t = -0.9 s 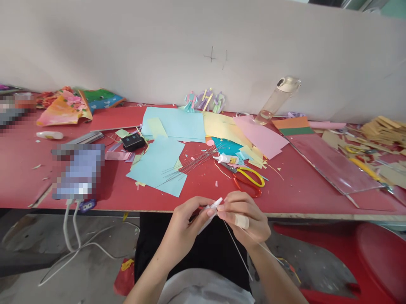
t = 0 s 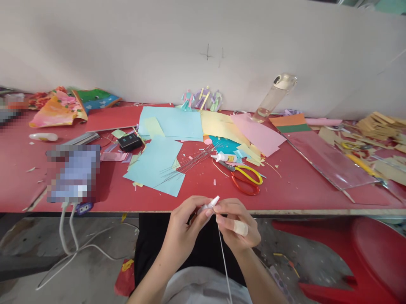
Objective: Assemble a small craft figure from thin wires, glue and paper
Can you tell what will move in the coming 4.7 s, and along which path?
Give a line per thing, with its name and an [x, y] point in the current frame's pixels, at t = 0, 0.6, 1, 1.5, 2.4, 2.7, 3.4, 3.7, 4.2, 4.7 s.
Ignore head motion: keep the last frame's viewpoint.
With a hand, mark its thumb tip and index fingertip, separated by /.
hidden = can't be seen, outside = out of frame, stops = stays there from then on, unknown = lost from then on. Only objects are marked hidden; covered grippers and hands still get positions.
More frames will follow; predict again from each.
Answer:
white glue bottle with yellow label: [207, 209] [210, 211] [210, 210] [205, 226] [203, 227] [204, 230] [203, 219] [203, 221] [204, 219] [206, 215]
thin wire with pink paper wrapping: [219, 225] [218, 223] [217, 217] [218, 221] [220, 224] [221, 224] [212, 228] [213, 229] [209, 224] [207, 218]
left hand: [210, 208]/[213, 204] [212, 213]/[216, 207] [211, 208]/[214, 208] [212, 211]/[215, 211] [210, 213]/[214, 216] [212, 218]/[214, 218] [211, 225]/[210, 217] [215, 226]/[211, 217] [209, 222]/[210, 212] [203, 216]/[210, 210]
right hand: [219, 216]/[216, 218] [221, 213]/[225, 219] [221, 215]/[221, 219] [218, 219]/[217, 221] [218, 219]/[217, 220] [220, 218]/[217, 218] [215, 221]/[210, 220] [215, 222]/[212, 220] [215, 219]/[211, 218] [216, 219]/[210, 217]

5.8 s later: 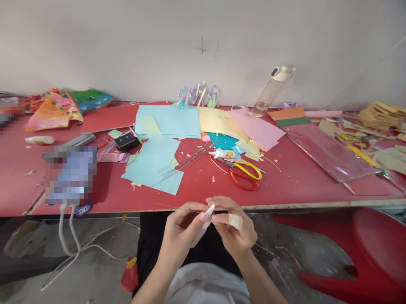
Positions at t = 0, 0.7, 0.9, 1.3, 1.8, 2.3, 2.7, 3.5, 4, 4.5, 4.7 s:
white glue bottle with yellow label: [202, 227] [203, 191] [230, 171] [275, 161] [281, 169] stops
thin wire with pink paper wrapping: [214, 217] [242, 191] [250, 196] [254, 200] [245, 190] [219, 182] [202, 190] [205, 203] [205, 212] [205, 215] [204, 211]
left hand: [208, 211]/[208, 211] [210, 181]/[207, 183] [237, 164]/[233, 166] [286, 155]/[279, 154] [285, 171]/[284, 160] [206, 178]/[213, 181] [199, 190]/[201, 194] [206, 199]/[204, 207] [205, 206]/[205, 218] [207, 210]/[202, 221] [203, 206]/[201, 218]
right hand: [216, 217]/[211, 219] [244, 190]/[242, 191] [253, 197]/[250, 199] [257, 201]/[257, 203] [245, 190]/[246, 190] [224, 184]/[224, 184] [208, 191]/[207, 192] [210, 207]/[207, 201] [207, 216]/[206, 203] [203, 225]/[205, 200] [209, 212]/[204, 201]

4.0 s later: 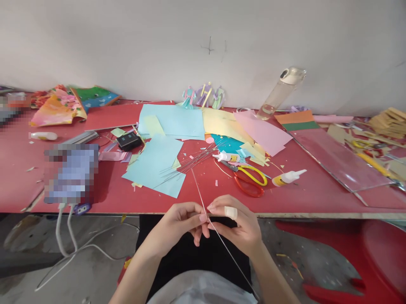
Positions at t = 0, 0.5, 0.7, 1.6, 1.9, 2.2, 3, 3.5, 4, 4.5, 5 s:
thin wire with pink paper wrapping: [208, 219] [208, 222] [207, 218] [207, 220] [211, 218] [205, 216] [203, 220] [201, 213] [202, 216] stops
left hand: [208, 213]/[207, 225] [210, 217]/[204, 227] [206, 212]/[203, 224] [198, 217]/[204, 220] [200, 220]/[208, 215] [195, 216]/[205, 212] [202, 216]/[205, 221] [199, 210]/[200, 219] [201, 214]/[200, 225] [202, 218]/[203, 228] [200, 222]/[200, 230]
right hand: [210, 222]/[209, 209] [205, 233]/[208, 206] [211, 219]/[207, 207] [219, 221]/[214, 218] [213, 215]/[207, 214] [209, 209]/[208, 208] [202, 220]/[202, 201] [202, 215]/[203, 212] [200, 219]/[199, 212] [201, 219]/[205, 221] [202, 221]/[204, 221]

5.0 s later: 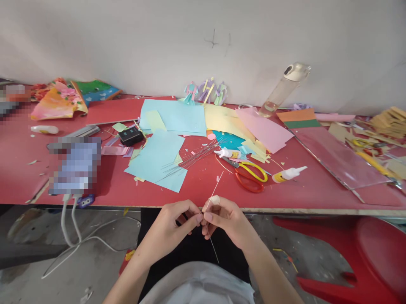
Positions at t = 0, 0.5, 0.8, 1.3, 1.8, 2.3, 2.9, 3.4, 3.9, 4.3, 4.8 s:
thin wire with pink paper wrapping: [204, 213] [203, 213] [203, 212] [203, 213] [203, 214] [202, 215] [203, 216] stops
left hand: [202, 215]/[202, 223] [197, 212]/[198, 223] [196, 214]/[197, 224] [195, 214]/[197, 224] [194, 217]/[197, 226] [201, 211]/[196, 223] [202, 213]/[199, 225] [204, 214]/[203, 225] [207, 220]/[201, 232] [205, 217]/[198, 233] [204, 212]/[200, 230]
right hand: [204, 214]/[206, 214] [200, 218]/[203, 217] [202, 216]/[204, 216] [200, 218]/[204, 221] [202, 213]/[204, 219] [206, 216]/[200, 207] [208, 220]/[198, 215] [210, 219]/[204, 216] [210, 223]/[203, 220] [211, 223]/[203, 218] [211, 220]/[202, 213]

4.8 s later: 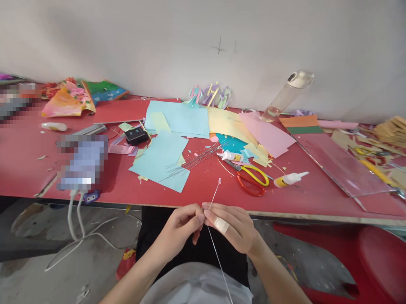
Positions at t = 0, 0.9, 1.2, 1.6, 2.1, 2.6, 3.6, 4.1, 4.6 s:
thin wire with pink paper wrapping: [207, 219] [207, 219] [211, 218] [216, 218] [218, 211] [216, 216] [210, 219] [208, 228] [212, 224]
left hand: [206, 213]/[202, 230] [204, 213]/[203, 226] [207, 211]/[206, 225] [214, 211]/[212, 224] [219, 209]/[219, 220] [213, 214]/[213, 223] [202, 223]/[202, 231] [205, 227]/[201, 238] [205, 221]/[201, 231]
right hand: [213, 221]/[205, 213] [212, 219]/[201, 209] [213, 215]/[205, 204] [218, 223]/[210, 205] [220, 218]/[217, 207] [223, 206]/[215, 206] [208, 213]/[217, 234] [216, 219]/[209, 216] [212, 224]/[207, 226]

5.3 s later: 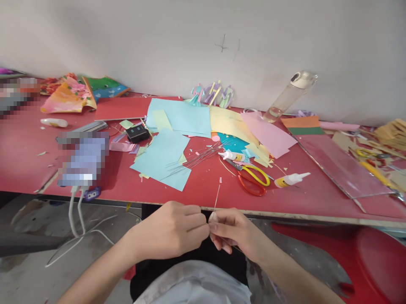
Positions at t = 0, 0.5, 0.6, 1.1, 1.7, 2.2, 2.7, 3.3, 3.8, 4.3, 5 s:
thin wire with pink paper wrapping: [211, 222] [211, 225] [211, 221] [215, 221] [214, 217] [210, 211] [210, 216] [207, 217] [210, 206] [205, 208] [197, 211]
left hand: [202, 227]/[196, 242] [209, 223]/[207, 236] [208, 220]/[206, 232] [212, 220]/[210, 231] [206, 219]/[207, 230] [205, 210]/[204, 223] [206, 213]/[204, 227] [205, 213]/[201, 225] [207, 211]/[206, 217] [199, 212]/[198, 219] [197, 211]/[196, 217]
right hand: [207, 224]/[216, 238] [219, 226]/[219, 240] [223, 232]/[222, 248] [219, 220]/[217, 227] [213, 213]/[218, 231] [213, 211]/[212, 227] [209, 215]/[210, 228] [204, 209]/[209, 224] [212, 203]/[210, 209] [206, 204]/[208, 216] [202, 204]/[196, 217]

